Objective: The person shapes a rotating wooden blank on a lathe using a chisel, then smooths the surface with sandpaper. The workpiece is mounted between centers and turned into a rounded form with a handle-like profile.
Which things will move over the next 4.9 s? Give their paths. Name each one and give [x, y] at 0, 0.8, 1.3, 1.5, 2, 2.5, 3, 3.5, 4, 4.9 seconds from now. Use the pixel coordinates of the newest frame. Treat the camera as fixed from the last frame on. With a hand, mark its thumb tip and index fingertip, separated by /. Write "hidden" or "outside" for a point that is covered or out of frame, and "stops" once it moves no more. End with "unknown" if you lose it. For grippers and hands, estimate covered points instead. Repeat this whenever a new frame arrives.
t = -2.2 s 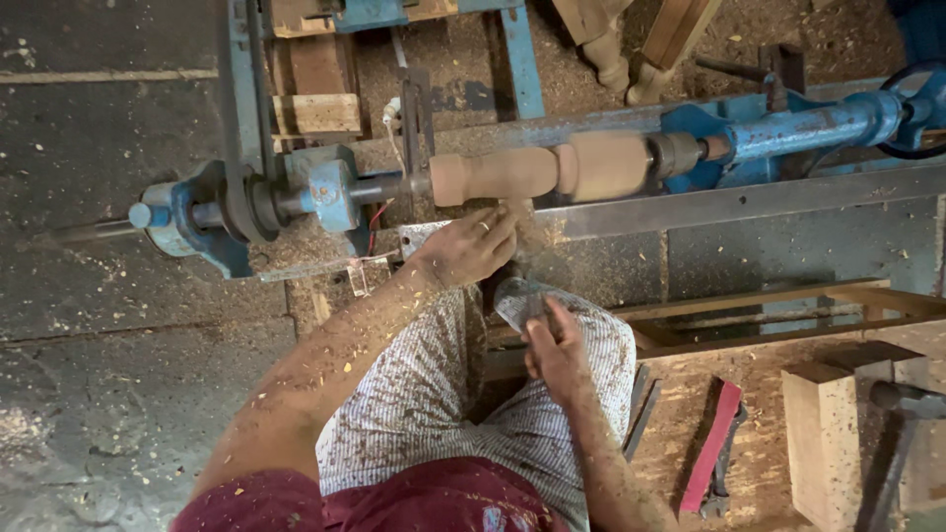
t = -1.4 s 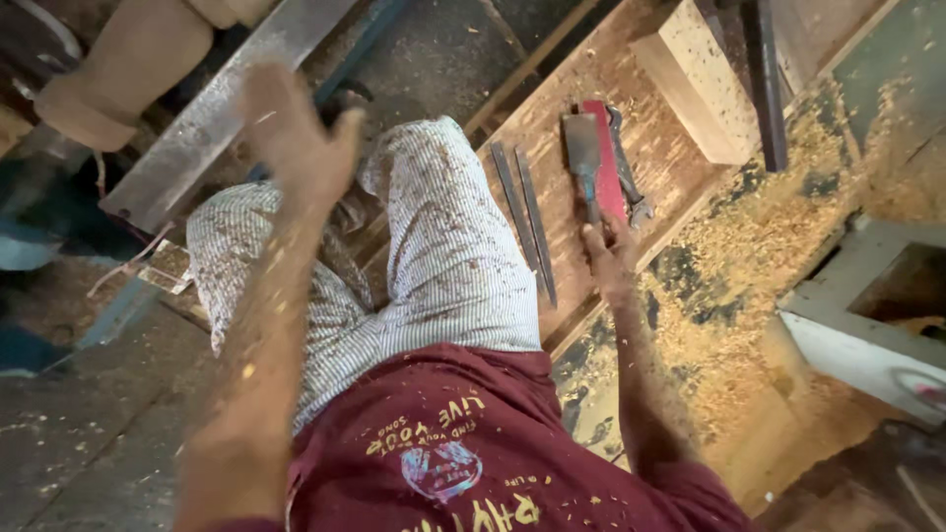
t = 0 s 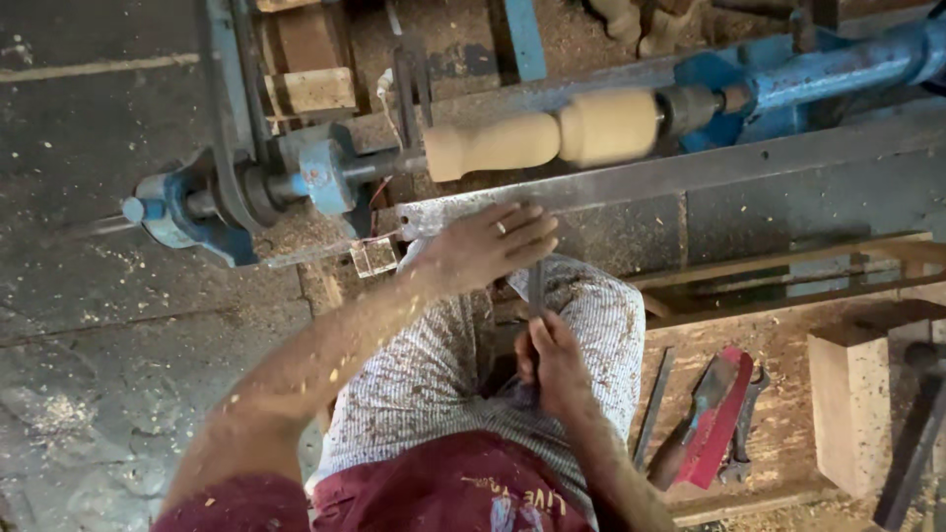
narrow dark steel chisel: [535, 307] [523, 273] [526, 267] [529, 270] [533, 264] [538, 260] [544, 258] [546, 252] [518, 274] [529, 271]
left hand: [497, 244]/[548, 235] [503, 234]/[530, 209] [501, 233]/[525, 205] [504, 230]/[524, 205] [504, 231]/[523, 204] [504, 224]/[512, 201] [511, 218]/[511, 199] [508, 220]/[509, 198] [474, 216]/[517, 202] [495, 233]/[516, 205]
right hand: [538, 324]/[523, 319] [524, 304]/[532, 275] [530, 303]/[533, 271] [533, 301]/[535, 267] [539, 298]/[536, 262] [549, 295]/[546, 260] [558, 289]/[552, 255] [567, 282]/[557, 247] [518, 309]/[524, 272] [535, 309]/[539, 272]

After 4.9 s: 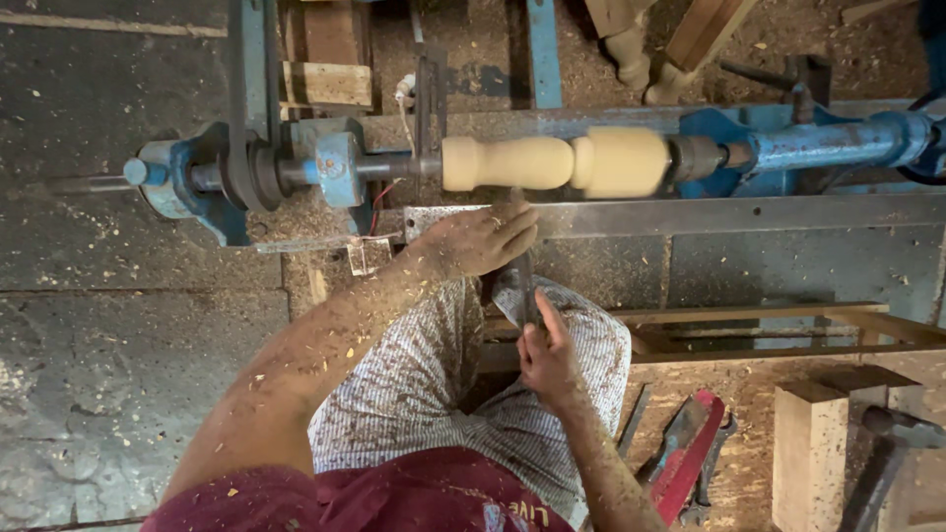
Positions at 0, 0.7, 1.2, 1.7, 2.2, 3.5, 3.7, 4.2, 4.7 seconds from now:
narrow dark steel chisel: [528, 291] [536, 289] [542, 286] [547, 281] [550, 273] [550, 281] [520, 300] [512, 292] [517, 290]
right hand: [529, 329]/[537, 294] [544, 327]/[549, 290] [556, 321]/[556, 285] [567, 317]/[561, 282] [576, 310]/[566, 275] [568, 314]/[563, 281] [519, 334]/[529, 302] [502, 331]/[520, 303] [511, 331]/[525, 301]

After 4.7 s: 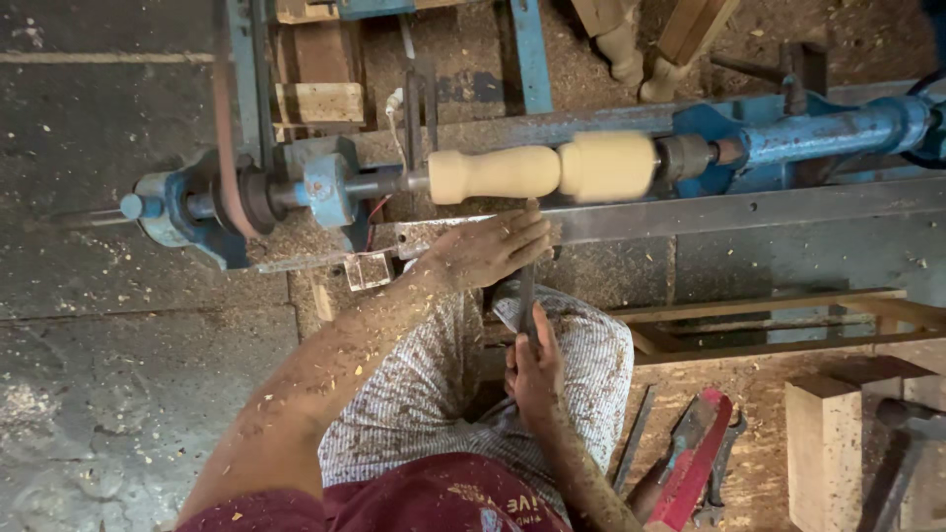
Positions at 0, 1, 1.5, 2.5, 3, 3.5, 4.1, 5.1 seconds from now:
wide flat chisel with wooden handle: [676, 446] [676, 446] [676, 446] [676, 446] [676, 446] [676, 446] [697, 453] [468, 288]
narrow dark steel chisel: [526, 296] [529, 297] [534, 295] [539, 283] [559, 311] [630, 426] [633, 438] [633, 438]
left hand: [507, 254]/[548, 237] [510, 256]/[532, 239] [506, 251]/[523, 230] [508, 248]/[507, 224] [500, 248]/[493, 221] [371, 217]/[351, 184] [353, 335]/[340, 308] [430, 275]/[449, 246]
right hand: [522, 337]/[535, 306] [531, 343]/[541, 303] [544, 337]/[549, 302] [563, 323]/[556, 286] [584, 342]/[580, 306] [608, 478]/[623, 460] [682, 451]/[694, 454] [485, 329]/[495, 297]

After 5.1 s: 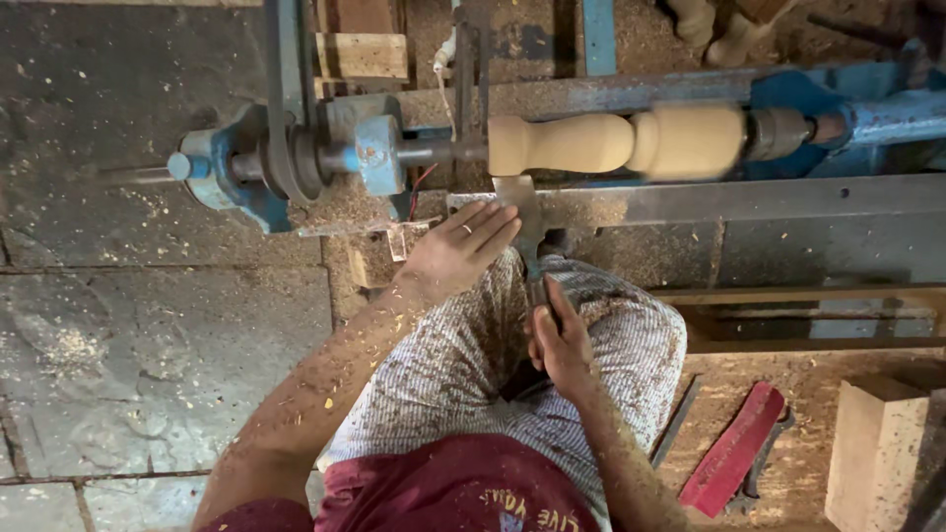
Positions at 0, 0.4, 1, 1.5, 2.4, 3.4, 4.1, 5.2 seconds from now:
wide flat chisel with wooden handle: [531, 266] [530, 264] [525, 265] [521, 265] [515, 266] [535, 263] [525, 263] [510, 266]
left hand: [487, 250]/[511, 220] [488, 245]/[509, 216] [498, 241]/[504, 218] [490, 243]/[499, 223] [488, 232]/[499, 217] [500, 246]/[519, 222] [494, 233]/[507, 217] [485, 226]/[497, 215]
right hand: [541, 309]/[549, 275] [538, 308]/[547, 275] [533, 307]/[546, 275] [526, 308]/[540, 275] [517, 304]/[529, 271] [546, 303]/[556, 271] [529, 304]/[542, 274] [512, 304]/[525, 272]

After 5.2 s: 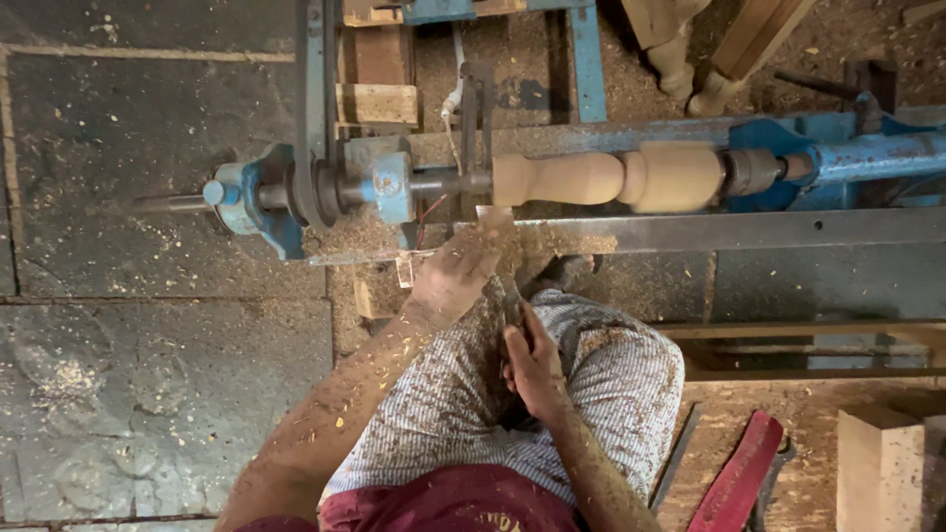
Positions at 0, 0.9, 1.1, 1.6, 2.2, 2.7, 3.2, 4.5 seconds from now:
wide flat chisel with wooden handle: [507, 291] [522, 291] [521, 292] [530, 291] [531, 287] [526, 287] [523, 288] [519, 303]
dark metal caliper: [476, 121] [476, 121] [476, 121] [476, 121] [476, 121] [476, 121] [476, 121] [488, 192]
left hand: [484, 253]/[496, 243] [494, 260]/[517, 237] [495, 266]/[516, 237] [497, 270]/[520, 242] [495, 270]/[518, 240] [499, 269]/[515, 237] [495, 269]/[512, 238] [552, 136]/[528, 153]
right hand: [508, 327]/[521, 298] [523, 327]/[534, 299] [525, 328]/[535, 301] [536, 328]/[545, 300] [539, 325]/[548, 297] [529, 328]/[542, 299] [524, 327]/[538, 300] [519, 350]/[515, 344]

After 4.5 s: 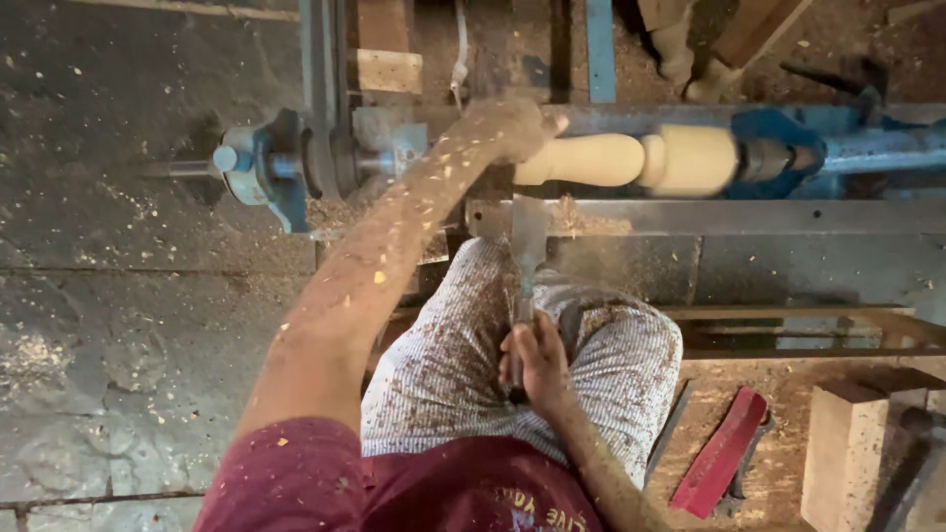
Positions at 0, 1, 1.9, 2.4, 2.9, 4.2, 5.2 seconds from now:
wide flat chisel with wooden handle: [525, 284] [688, 363] [728, 443] stops
narrow dark steel chisel: [667, 429] hidden [682, 450] [727, 415] [557, 304] [573, 298] [569, 301]
dark metal caliper: [495, 170] [507, 142] [518, 119] [524, 107] stops
left hand: [568, 114]/[539, 132] [529, 239]/[514, 178] [619, 368]/[606, 344] [699, 398]/[700, 391] [538, 255]/[569, 236] [557, 246]/[569, 227] [545, 244]/[566, 224]
right hand: [523, 330]/[517, 325] [656, 399]/[654, 397] [645, 472]/[646, 468] [705, 435]/[747, 431] [544, 344]/[535, 360] [569, 339]/[568, 303] [562, 338]/[567, 301]

